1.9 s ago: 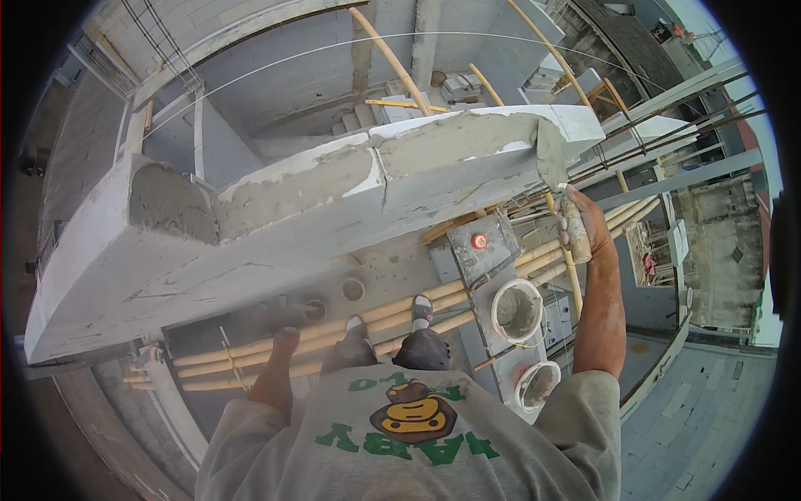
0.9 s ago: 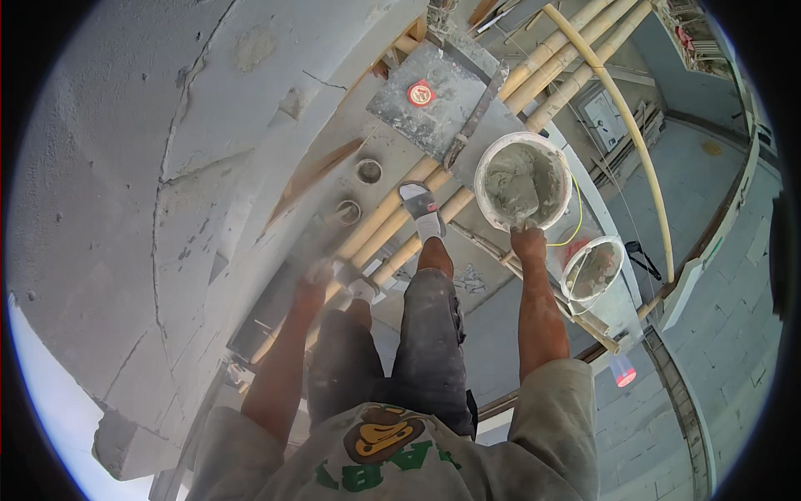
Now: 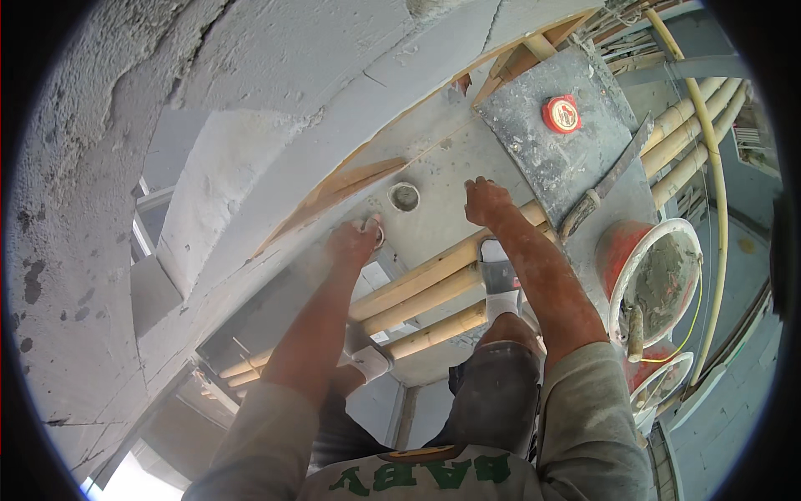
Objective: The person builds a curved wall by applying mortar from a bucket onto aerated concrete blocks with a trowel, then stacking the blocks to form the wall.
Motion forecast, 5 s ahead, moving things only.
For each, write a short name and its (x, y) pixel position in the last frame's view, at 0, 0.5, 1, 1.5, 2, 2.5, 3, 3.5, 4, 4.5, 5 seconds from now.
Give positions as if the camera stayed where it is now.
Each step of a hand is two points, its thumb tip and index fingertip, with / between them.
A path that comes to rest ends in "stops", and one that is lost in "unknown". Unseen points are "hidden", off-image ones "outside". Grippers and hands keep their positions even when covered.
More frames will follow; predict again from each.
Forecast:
white aerated concrete block: hidden hidden hidden hidden (396, 143) (396, 143) (434, 179) (437, 190) hidden hidden hidden
left hand: (377, 217)/(354, 231) (367, 231)/(359, 246) (377, 231)/(365, 247) (388, 232)/(376, 246) (374, 231)/(368, 235) (330, 199)/(340, 212) (369, 199)/(394, 194) (361, 200)/(377, 196) (279, 381)/(303, 381) outside unknown
right hand: (473, 200)/(471, 190) (456, 169)/(455, 158) (453, 163)/(449, 150) (455, 167)/(451, 151) (451, 165)/(456, 143) (455, 133)/(459, 145) (444, 141)/(444, 161) (434, 153)/(423, 174) (498, 363)/(459, 370) (436, 432)/(419, 403) unknown

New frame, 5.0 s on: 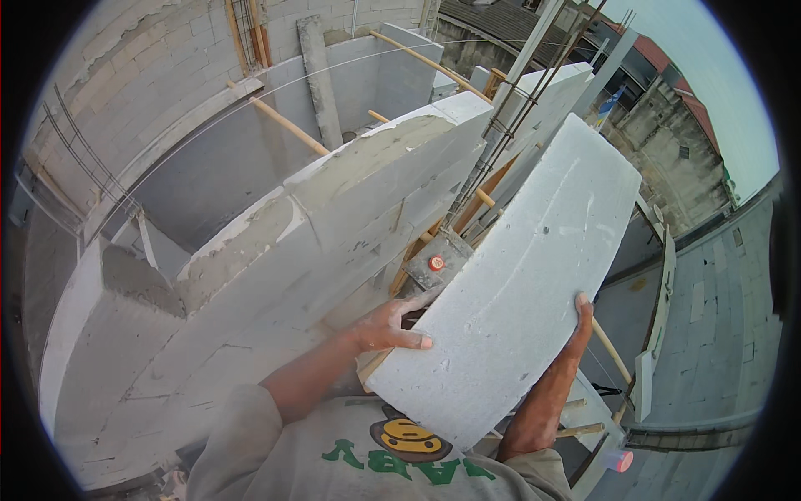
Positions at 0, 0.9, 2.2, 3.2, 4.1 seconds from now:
white aerated concrete block: (513, 282) (270, 199) (276, 160) (326, 133) (317, 145)
left hand: (434, 336)/(439, 296) (387, 197)/(390, 200) (109, 243)/(100, 248) (95, 304)/(89, 292) (98, 293)/(93, 277)
right hand: (580, 299)/(564, 285) (413, 136)/(318, 90) (311, 140)/(257, 112) (428, 157)/(400, 131) (434, 152)/(407, 131)

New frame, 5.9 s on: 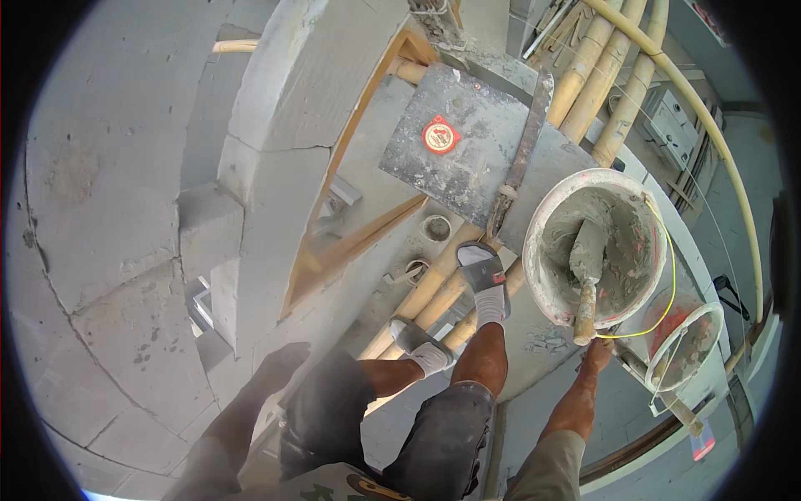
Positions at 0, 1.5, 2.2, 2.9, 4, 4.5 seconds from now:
left hand: (308, 357)/(310, 350) (110, 463)/(113, 458) (108, 465)/(109, 460) stops

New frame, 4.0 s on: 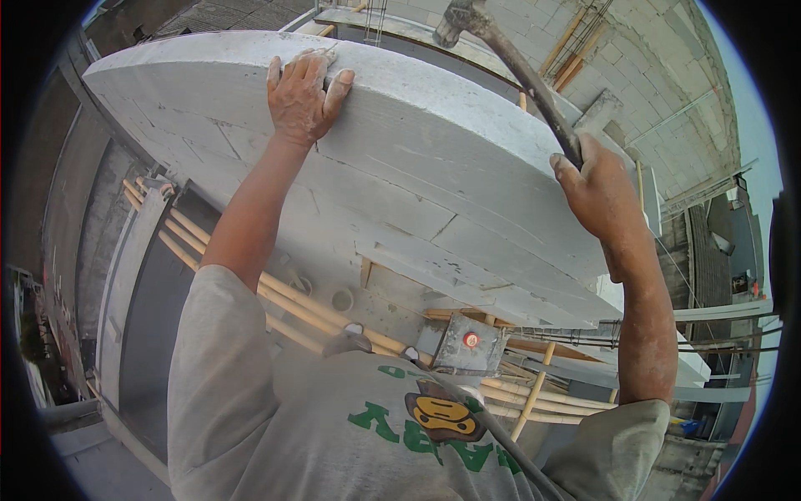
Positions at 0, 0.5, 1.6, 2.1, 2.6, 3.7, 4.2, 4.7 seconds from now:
claw hammer: (526, 78) (676, 195) (619, 193) (602, 192) (705, 297) (461, 439) (415, 450) hidden
left hand: (348, 76)/(327, 55) (344, 73)/(330, 48) (508, 152)/(511, 130) (508, 157)/(512, 131) (500, 152)/(504, 125) (610, 292)/(616, 267) (617, 257)/(621, 227) (555, 359)/(577, 347)
right hand: (568, 160)/(576, 159) (643, 243)/(642, 256) (617, 236)/(626, 251) (616, 236)/(631, 236) (693, 278)/(691, 285) (458, 435)/(452, 443) (420, 447)/(408, 449) (387, 442)/(384, 445)

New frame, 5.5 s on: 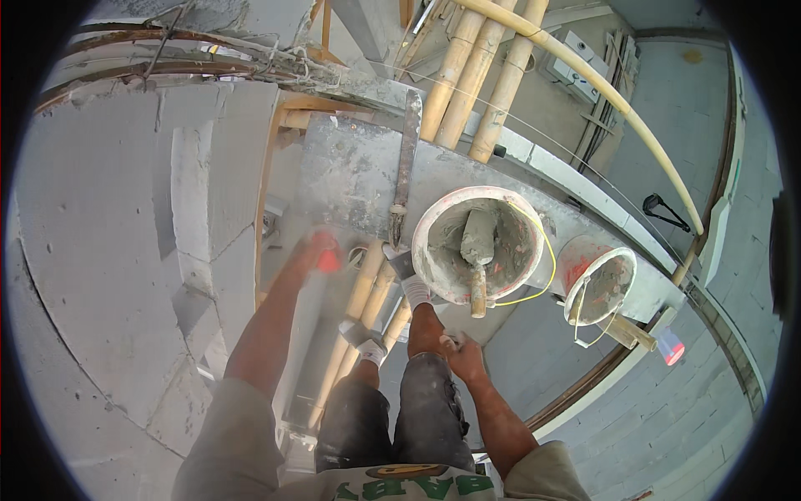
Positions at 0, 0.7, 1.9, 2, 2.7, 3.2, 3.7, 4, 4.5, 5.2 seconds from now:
red tape measure: (325, 252) (258, 487) outside outside outside outside outside outside outside outside
left hand: (331, 246)/(333, 234) outside/(272, 447) outside outside outside outside outside stops
right hand: (443, 339)/(449, 335) (252, 477)/(272, 472) unknown

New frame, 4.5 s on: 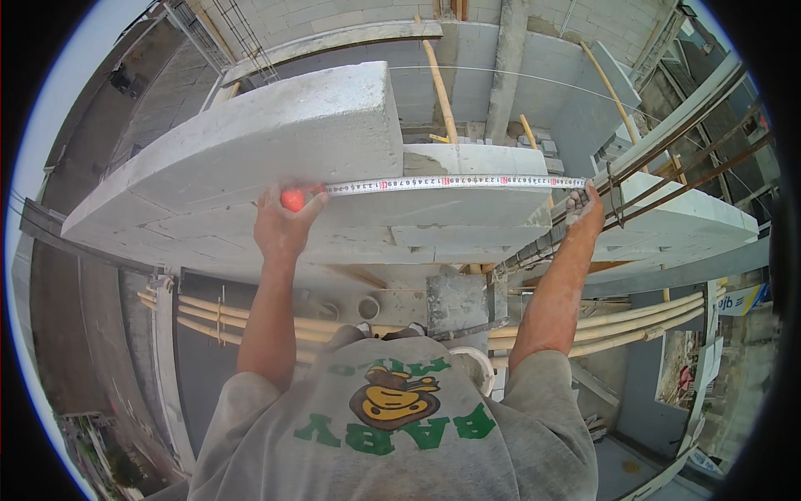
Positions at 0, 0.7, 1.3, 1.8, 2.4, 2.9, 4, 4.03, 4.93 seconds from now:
red tape measure: (294, 198) (294, 198) (294, 197) (322, 259) (322, 287) (312, 289) (439, 352) (442, 357) (437, 393)
left hand: (324, 199)/(297, 187) (322, 197)/(293, 187) (320, 197)/(288, 184) (340, 263)/(315, 253) (326, 295)/(314, 290) (298, 275)/(321, 292) (423, 267)/(422, 246) (439, 257)/(438, 233) (535, 183)/(521, 137)
right hand: (590, 181)/(585, 182) (588, 180)/(584, 182) (584, 181)/(579, 183) (535, 244)/(529, 246) (370, 292)/(375, 290) (299, 309)/(314, 286) (424, 347)/(444, 352) (426, 352)/(446, 357) (432, 391)/(446, 398)

